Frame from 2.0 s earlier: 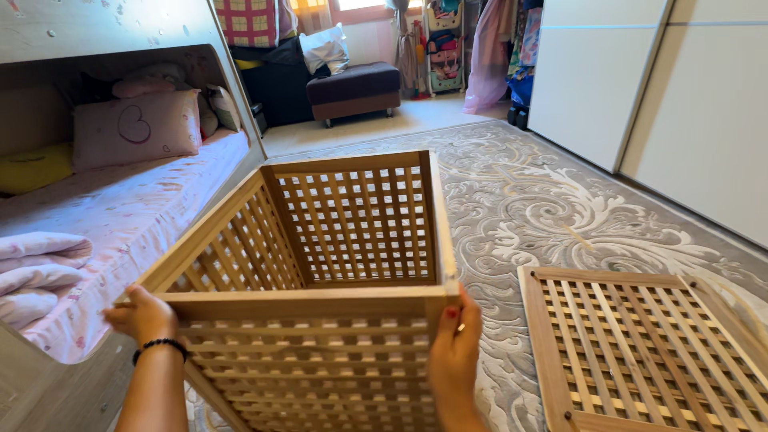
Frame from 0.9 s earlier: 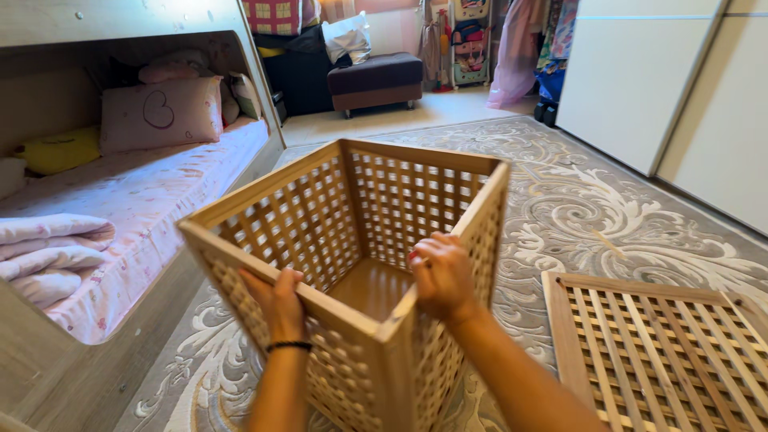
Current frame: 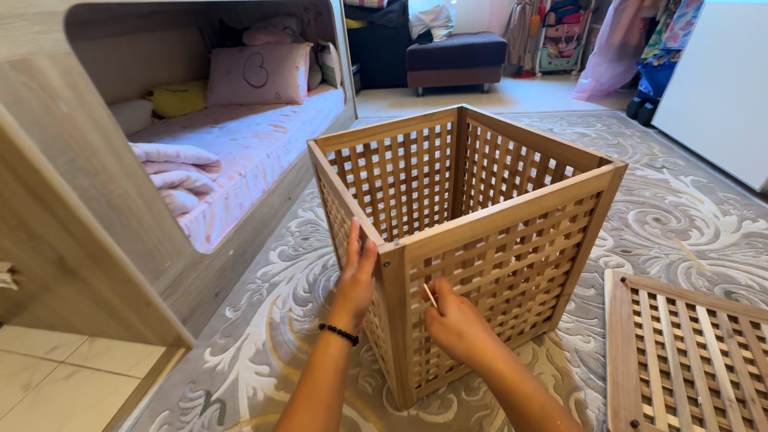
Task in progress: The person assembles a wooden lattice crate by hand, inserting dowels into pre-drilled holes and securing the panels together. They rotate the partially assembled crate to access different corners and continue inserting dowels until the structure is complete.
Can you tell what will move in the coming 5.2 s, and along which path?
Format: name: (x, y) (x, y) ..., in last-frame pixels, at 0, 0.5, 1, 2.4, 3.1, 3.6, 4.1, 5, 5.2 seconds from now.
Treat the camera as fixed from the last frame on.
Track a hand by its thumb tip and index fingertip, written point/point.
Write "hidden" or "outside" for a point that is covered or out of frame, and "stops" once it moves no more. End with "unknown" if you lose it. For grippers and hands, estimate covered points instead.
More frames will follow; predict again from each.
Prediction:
small metal hex key: (430, 295) (402, 265) (400, 265) (410, 265) (398, 260) (402, 258) (423, 257) (410, 244) (420, 242)
left hand: (369, 244)/(357, 221) (381, 251)/(389, 236) (383, 250)/(391, 234) (382, 252)/(388, 235) (392, 274)/(389, 234) (393, 272)/(391, 234) (388, 275)/(391, 234) (392, 270)/(391, 272) (394, 265)/(402, 274)
right hand: (427, 303)/(429, 289) (406, 272)/(402, 275) (403, 268)/(396, 274) (418, 251)/(409, 260) (403, 242)/(401, 252) (405, 247)/(407, 255) (427, 252)/(423, 258) (404, 243)/(408, 252) (417, 237)/(416, 246)

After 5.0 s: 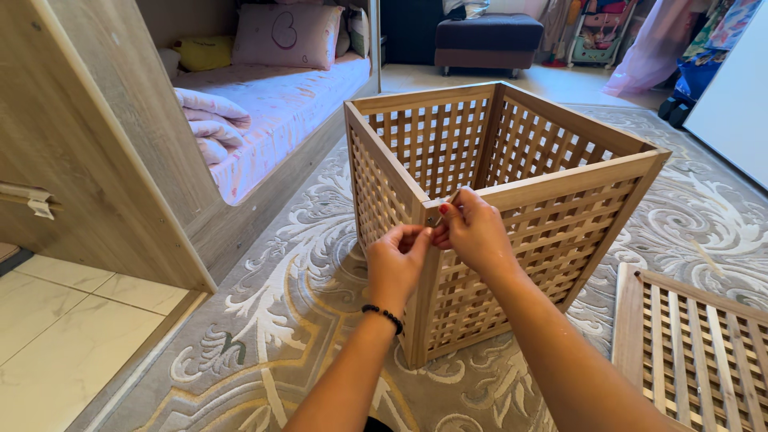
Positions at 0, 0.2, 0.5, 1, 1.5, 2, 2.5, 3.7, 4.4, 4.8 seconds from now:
small metal hex key: (448, 208) (456, 208) (457, 217) (436, 223) (443, 223) (444, 216) (445, 221) (452, 225) hidden hidden
left hand: (426, 233)/(423, 235) (427, 229)/(434, 238) (435, 228)/(437, 227) (429, 224)/(431, 228) (431, 226)/(432, 234) (429, 221)/(431, 226) (417, 222)/(422, 187) (423, 236)/(440, 193) (417, 224)/(440, 186) (400, 213)/(403, 223)
right hand: (443, 206)/(445, 215) (454, 202)/(451, 211) (460, 212)/(459, 221) (444, 234)/(448, 218) (448, 223)/(450, 211) (451, 215)/(448, 205) (447, 215)/(449, 204) (454, 226)/(461, 234) (445, 219)/(456, 214) (415, 243)/(411, 227)

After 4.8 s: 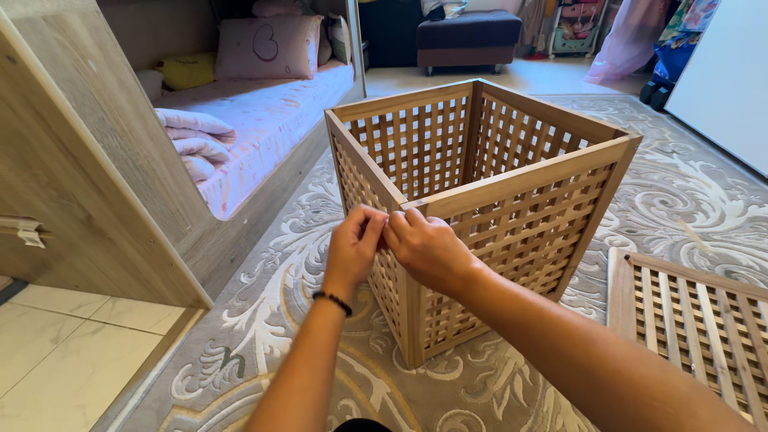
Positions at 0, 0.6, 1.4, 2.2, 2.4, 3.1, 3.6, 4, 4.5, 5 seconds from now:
small metal hex key: hidden (405, 232) (438, 226) (416, 228) (409, 229) (418, 218) (419, 221) (414, 224) (407, 229) (419, 222)
left hand: (383, 213)/(387, 222) (379, 236)/(381, 253) (425, 227)/(417, 227) (396, 214)/(392, 216) (398, 221)/(395, 226) (396, 232)/(393, 238) (419, 220)/(420, 233) (385, 196)/(386, 211) (390, 224)/(395, 236) (409, 231)/(405, 227)
right hand: (400, 241)/(394, 225) (389, 231)/(390, 238) (430, 231)/(431, 246) (404, 239)/(401, 225) (423, 225)/(422, 232) (441, 237)/(432, 224) (431, 220)/(429, 235) (413, 229)/(411, 220) (406, 231)/(406, 237) (443, 237)/(433, 221)

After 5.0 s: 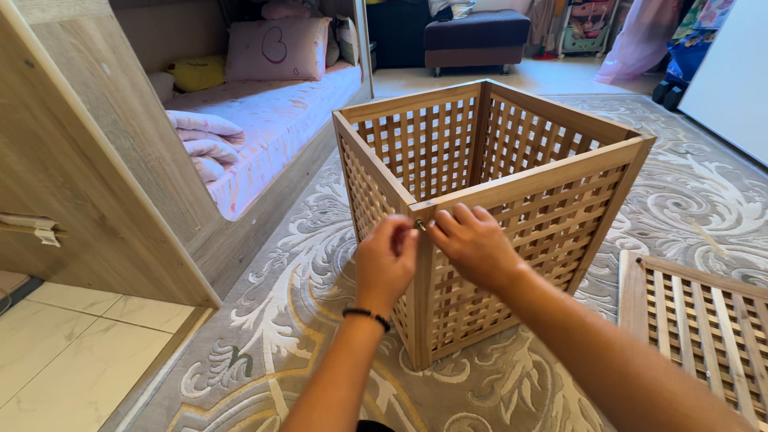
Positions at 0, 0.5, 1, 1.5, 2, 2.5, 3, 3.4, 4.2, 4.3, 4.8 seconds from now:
small metal hex key: (422, 227) (448, 221) (435, 228) (422, 234) (438, 228) hidden hidden hidden (425, 232) (421, 229) (430, 230)
left hand: (412, 236)/(408, 232) (427, 233)/(425, 234) (393, 224)/(392, 233) (403, 256)/(398, 262) (399, 218)/(397, 219) (399, 204)/(395, 209) (440, 226)/(441, 223) (420, 227)/(422, 225) (402, 208)/(406, 206) (394, 208)/(399, 207) (400, 222)/(403, 216)
right hand: (447, 242)/(437, 226) (433, 227)/(434, 232) (410, 240)/(405, 222) (414, 250)/(418, 251) (450, 238)/(445, 256) (418, 239)/(412, 219) (422, 272)/(421, 266) (436, 218)/(432, 218) (435, 243)/(426, 210) (416, 265)/(405, 222) (449, 243)/(439, 211)

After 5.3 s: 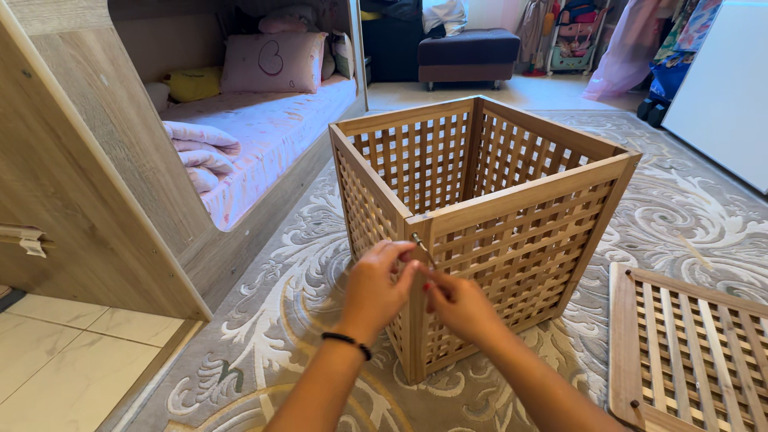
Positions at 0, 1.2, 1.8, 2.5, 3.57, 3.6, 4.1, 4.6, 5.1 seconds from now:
wooden lattice crate: (473, 228) (473, 228) (473, 228) (473, 228) (473, 228) (473, 228) (473, 228) (498, 216) (479, 210)
small metal hex key: (428, 257) (422, 246) (426, 249) (424, 255) (446, 268) (456, 277) (574, 358) hidden hidden
small dark screw: (415, 238) (415, 238) (415, 238) (411, 238) (524, 290) (533, 295) (607, 365) hidden hidden
left hand: (412, 262)/(412, 246) (397, 261)/(400, 251) (383, 246)/(389, 248) (400, 240)/(416, 251) (463, 280)/(462, 289) (471, 286)/(468, 297) (581, 359)/(565, 348) (498, 227)/(497, 220) (432, 220)/(410, 206)
right hand: (430, 287)/(421, 268) (418, 287)/(405, 268) (420, 290)/(413, 268) (416, 286)/(414, 262) (506, 294)/(496, 294) (514, 299)/(503, 297) (577, 375)/(587, 386) outside (615, 210)/(605, 213)

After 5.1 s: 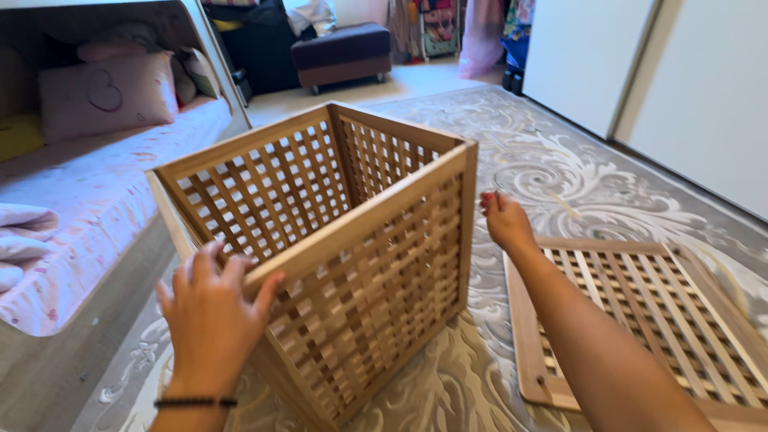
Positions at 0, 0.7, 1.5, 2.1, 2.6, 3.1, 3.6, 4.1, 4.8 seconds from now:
wooden lattice crate: (330, 250) (313, 258) (266, 292) (271, 288) stops
small metal hex key: hidden hidden (471, 234) (462, 219) (442, 221) (440, 227) (455, 220) (463, 211) (459, 203)
left hand: (277, 277)/(245, 266) (199, 299)/(166, 301) (391, 250)/(388, 225) (416, 237)/(423, 199) stops
right hand: (489, 195)/(483, 198) (471, 197)/(463, 203) (457, 238)/(454, 239) (442, 223)/(440, 226) (450, 218)/(445, 217) (447, 220)/(443, 222) (447, 218)/(444, 224) (445, 216)/(444, 223) (439, 217)/(459, 216)

